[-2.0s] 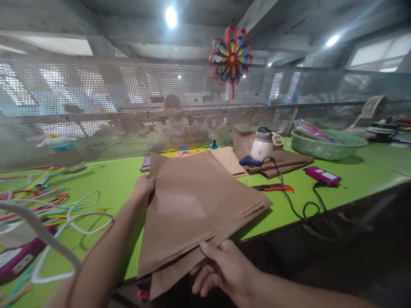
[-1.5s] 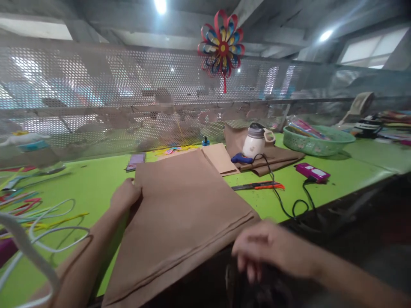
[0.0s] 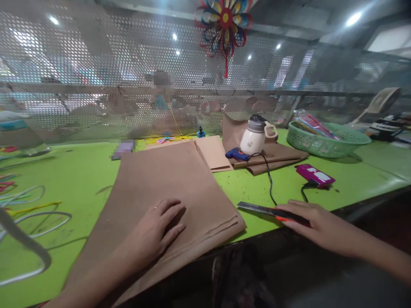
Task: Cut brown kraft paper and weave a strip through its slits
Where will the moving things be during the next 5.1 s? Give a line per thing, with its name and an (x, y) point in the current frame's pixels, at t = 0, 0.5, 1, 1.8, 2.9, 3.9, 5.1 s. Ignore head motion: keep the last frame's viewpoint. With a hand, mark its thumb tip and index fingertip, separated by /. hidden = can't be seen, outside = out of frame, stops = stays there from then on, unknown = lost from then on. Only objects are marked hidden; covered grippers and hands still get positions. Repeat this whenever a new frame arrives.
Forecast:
brown kraft paper sheets: (167, 208) (165, 206) (176, 208) (175, 209) (175, 181) stops
orange and black utility knife: (275, 214) (274, 226) (282, 222) (293, 216) (218, 141) (270, 209) (267, 216)
left hand: (182, 225)/(186, 210) (182, 226)/(187, 211) (189, 232)/(194, 217) (131, 182)/(128, 182) (136, 159)/(132, 153) (213, 208)/(217, 190) (212, 214)/(215, 194)
right hand: (285, 222)/(272, 211) (285, 236)/(269, 220) unknown

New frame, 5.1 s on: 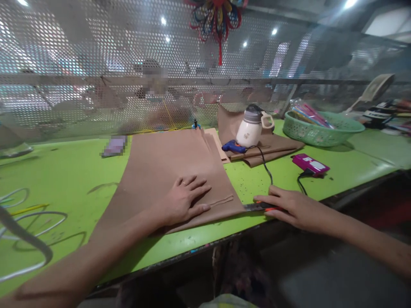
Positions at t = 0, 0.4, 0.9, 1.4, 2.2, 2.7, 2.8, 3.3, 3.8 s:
brown kraft paper sheets: (172, 180) (179, 185) (179, 186) (179, 187) (175, 189) (176, 191) (176, 191) (176, 195) (195, 193)
orange and black utility knife: (265, 208) (280, 233) (280, 239) (276, 244) (251, 247) (246, 253) (242, 252) (246, 251) (256, 245)
left hand: (209, 209)/(212, 189) (218, 225)/(222, 201) (219, 224)/(222, 201) (218, 225)/(223, 202) (218, 225)/(223, 203) (219, 226)/(223, 203) (219, 226)/(223, 203) (232, 226)/(231, 203) (199, 214)/(202, 195)
right hand: (269, 211)/(255, 199) (291, 239)/(272, 223) (293, 250)/(273, 230) (288, 254)/(269, 233) (258, 255)/(245, 237) (256, 263)/(242, 243) (251, 262)/(238, 242) (254, 257)/(239, 241) (265, 255)/(250, 239)

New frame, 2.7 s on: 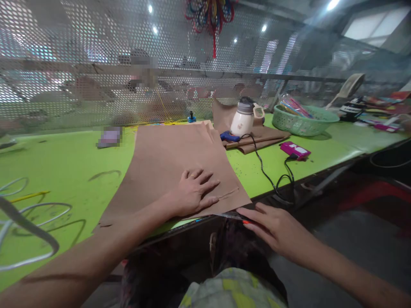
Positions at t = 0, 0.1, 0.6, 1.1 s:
brown kraft paper sheets: (177, 173) (177, 173) (178, 175) (194, 175)
orange and black utility knife: (241, 219) (238, 218) (241, 217) (249, 213)
left hand: (217, 200)/(220, 183) (218, 200)/(220, 182) (229, 199)/(227, 182) (199, 191)/(200, 177)
right hand: (250, 225)/(238, 212) (245, 224)/(234, 212) (248, 220)/(235, 211) (257, 218)/(244, 209)

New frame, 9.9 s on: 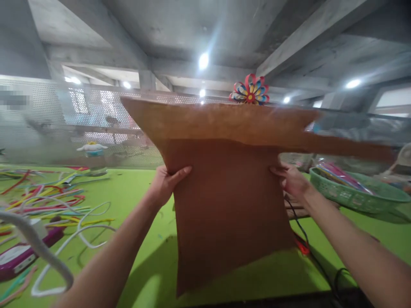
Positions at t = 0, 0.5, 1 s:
brown kraft paper sheets: (231, 188) (233, 166) (238, 202)
left hand: (190, 169)/(189, 163) (200, 149)/(196, 143) (200, 161)/(198, 158)
right hand: (271, 169)/(268, 163) (282, 159)/(279, 157) (274, 165)/(269, 159)

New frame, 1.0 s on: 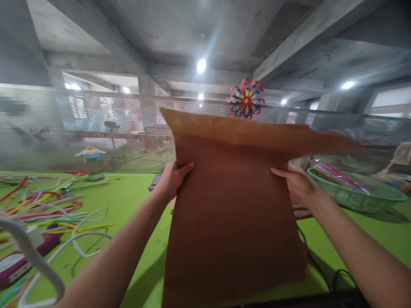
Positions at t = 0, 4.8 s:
brown kraft paper sheets: (234, 205) (295, 167)
left hand: (196, 164)/(195, 161) (224, 182)/(221, 176)

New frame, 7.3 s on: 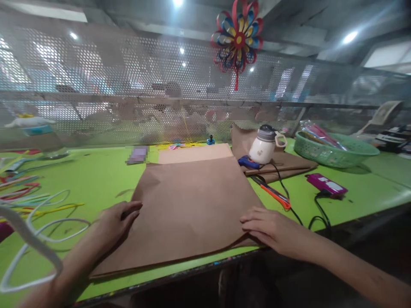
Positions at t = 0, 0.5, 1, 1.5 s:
brown kraft paper sheets: (191, 210) (198, 210) (198, 217) (199, 211)
right hand: (253, 231)/(243, 233) (268, 213)/(259, 216) (253, 193)/(251, 191) (251, 181)/(258, 190)

